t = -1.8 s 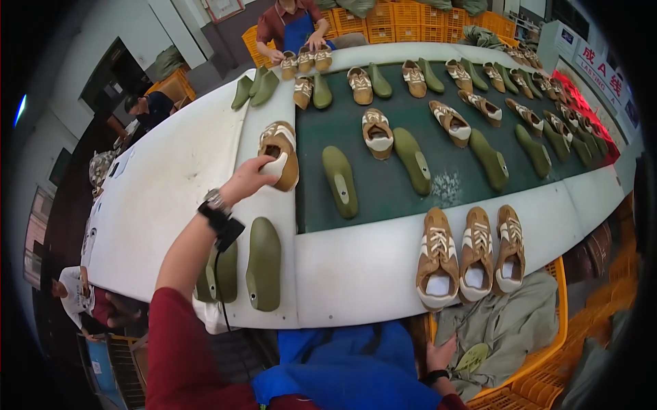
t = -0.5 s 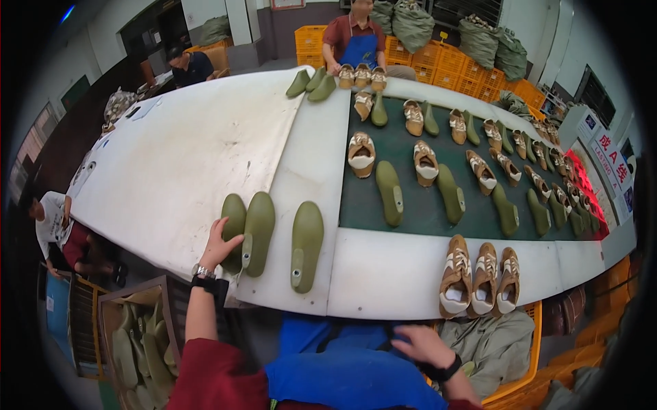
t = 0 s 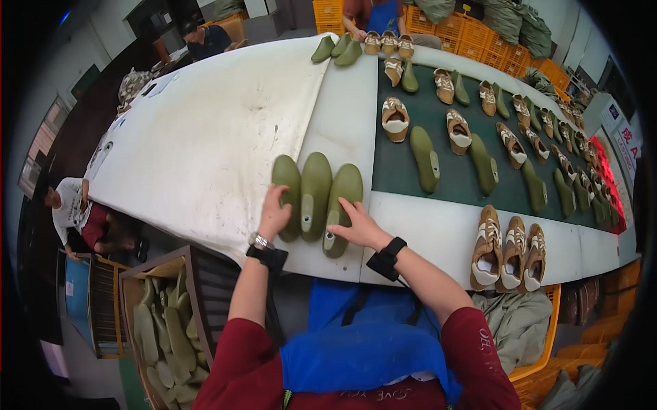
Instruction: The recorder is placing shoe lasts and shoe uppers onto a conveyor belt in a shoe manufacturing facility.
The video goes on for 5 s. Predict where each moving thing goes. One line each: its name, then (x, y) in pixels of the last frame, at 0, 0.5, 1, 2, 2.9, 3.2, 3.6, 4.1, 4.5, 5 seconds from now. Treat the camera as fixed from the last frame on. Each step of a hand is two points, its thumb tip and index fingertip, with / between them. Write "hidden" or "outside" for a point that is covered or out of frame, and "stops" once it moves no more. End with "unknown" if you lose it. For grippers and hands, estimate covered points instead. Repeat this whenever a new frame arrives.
green shoe last: (285, 195) (327, 194) (321, 193) stops
green shoe last: (315, 196) (358, 187) (351, 184) stops
green shoe last: (343, 208) (384, 203) (377, 201) stops
brown sneaker upper with white stripes: (534, 257) (534, 257) (534, 257) (534, 257) (534, 257) (531, 250) (518, 244) (504, 236) stops
left hand: (287, 206)/(286, 188) (341, 206)/(327, 188) (293, 285)/(295, 280) (347, 291)/(350, 290) (309, 284)/(313, 279) (350, 300)/(358, 284) (331, 224)/(334, 207) (300, 201)/(305, 181) (326, 195)/(326, 172) (343, 196)/(333, 180)
right hand: (328, 232)/(340, 199) (362, 220)/(381, 192) (420, 318)/(420, 310) (455, 381)/(454, 385) (438, 324)/(437, 315) (524, 278)/(528, 272) (507, 267)/(509, 265) (454, 250)/(455, 226) (362, 226)/(355, 200) (341, 201)/(343, 182)

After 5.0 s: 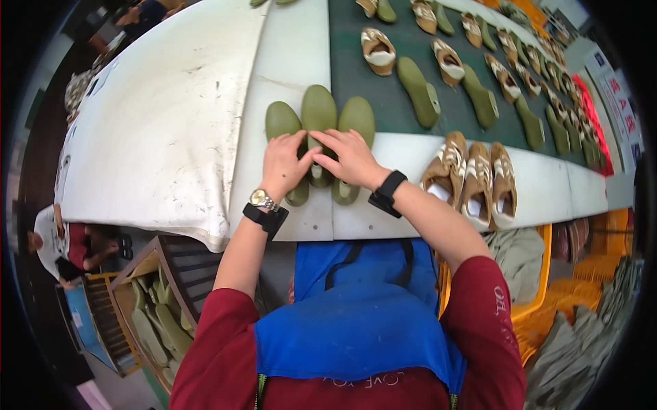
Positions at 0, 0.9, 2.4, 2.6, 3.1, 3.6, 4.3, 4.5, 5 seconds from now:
left hand: (318, 151)/(303, 134) (318, 148)/(303, 134) (319, 149)/(303, 135) (314, 150)/(307, 138) (311, 161)/(312, 141) (316, 182)/(316, 163) (312, 177)/(311, 167) (312, 175)/(311, 165) unknown

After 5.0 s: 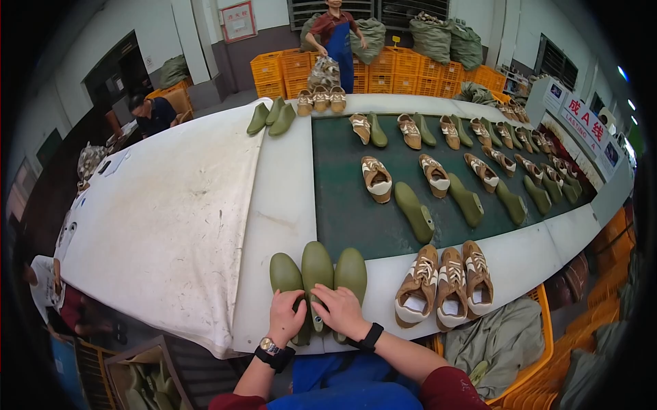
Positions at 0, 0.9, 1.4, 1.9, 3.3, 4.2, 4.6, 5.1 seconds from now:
clear plastic bag of shoe uppers: (323, 74) (323, 74) (323, 74) (288, 146) hidden (516, 358) (510, 358) (521, 344)
right hand: (315, 305)/(315, 290) (403, 196)/(402, 194) (342, 93)/(344, 95) (300, 77)/(312, 58) unknown

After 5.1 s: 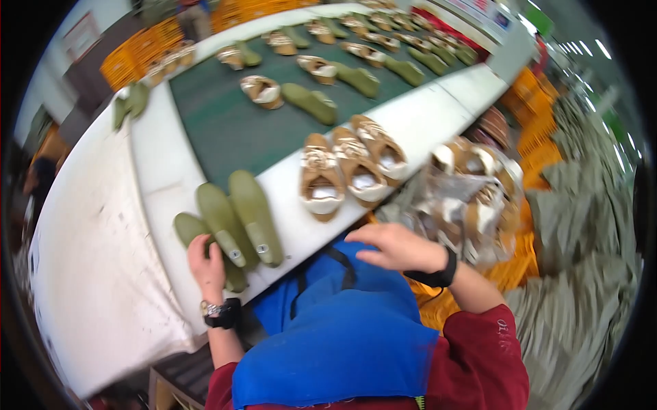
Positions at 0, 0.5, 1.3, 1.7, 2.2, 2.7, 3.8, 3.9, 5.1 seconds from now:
green shoe last: (256, 217) (253, 215) (256, 207) (255, 207) (256, 206) (256, 207) (243, 139) (241, 134) (246, 128)
left hand: (213, 248)/(206, 238) (223, 267)/(208, 253) (267, 251)/(251, 231) (250, 247)/(234, 231) (252, 246)/(237, 233) (252, 247)/(237, 234) (256, 243)/(240, 230) (256, 243)/(240, 230) (243, 249)/(228, 234)
right hand: (363, 253)/(352, 235) (261, 257)/(249, 235) (273, 247)/(255, 230) (272, 247)/(255, 230) (274, 247)/(256, 231) (275, 248)/(257, 231) (254, 128)/(249, 134) (249, 127)/(245, 132) (296, 204)/(309, 202)

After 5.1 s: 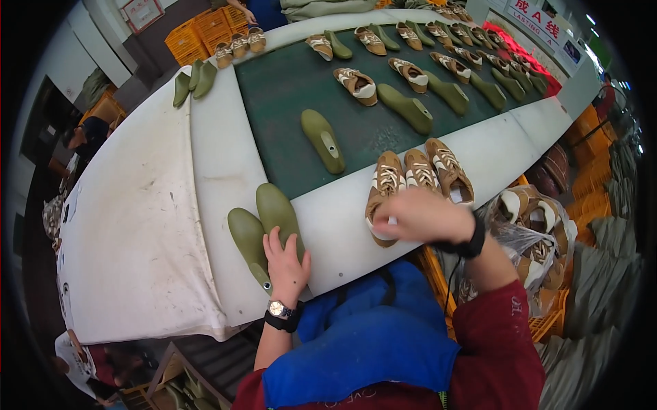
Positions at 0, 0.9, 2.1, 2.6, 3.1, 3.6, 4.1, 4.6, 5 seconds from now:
brown sneaker upper with white stripes: (385, 197) (287, 136) (305, 115) stops
brown sneaker upper with white stripes: (421, 178) (421, 178) (423, 196) (351, 180) (355, 174) (326, 211) stops
right hand: (378, 229)/(390, 228) (293, 152)/(295, 143) (413, 235)/(417, 231) (360, 242)/(362, 231) (412, 183)/(383, 182) (354, 257)/(357, 247) (350, 263)/(351, 253) stops

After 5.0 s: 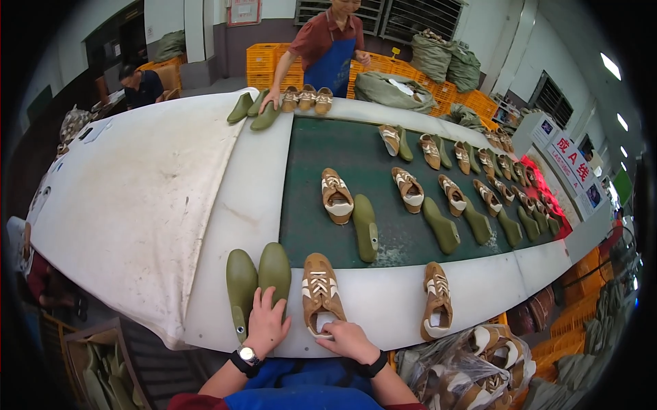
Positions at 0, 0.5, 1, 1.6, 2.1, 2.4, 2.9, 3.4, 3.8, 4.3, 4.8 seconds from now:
green shoe last: (274, 283) (274, 283) (274, 283) (274, 283) (274, 283) (270, 280) (275, 239) (291, 223) (296, 225) stops
brown sneaker upper with white stripes: (321, 295) (321, 296) (321, 295) (317, 297) (335, 294) (344, 297) (354, 294) stops
left hand: (287, 320)/(283, 301) (289, 319)/(284, 301) (287, 318)/(282, 299) (289, 317)/(283, 300) (286, 313)/(279, 286) (279, 317)/(276, 294) (274, 247)/(270, 231) (290, 244)/(289, 223) (246, 280)/(248, 252) (232, 304)/(229, 293) (230, 304)/(227, 294)
right hand: (318, 341)/(325, 333) (318, 340)/(326, 334) (318, 339)/(325, 332) (317, 342)/(326, 335) (334, 332)/(341, 322) (350, 335)/(356, 316) (340, 333)/(356, 322) (336, 334)/(351, 323) stops

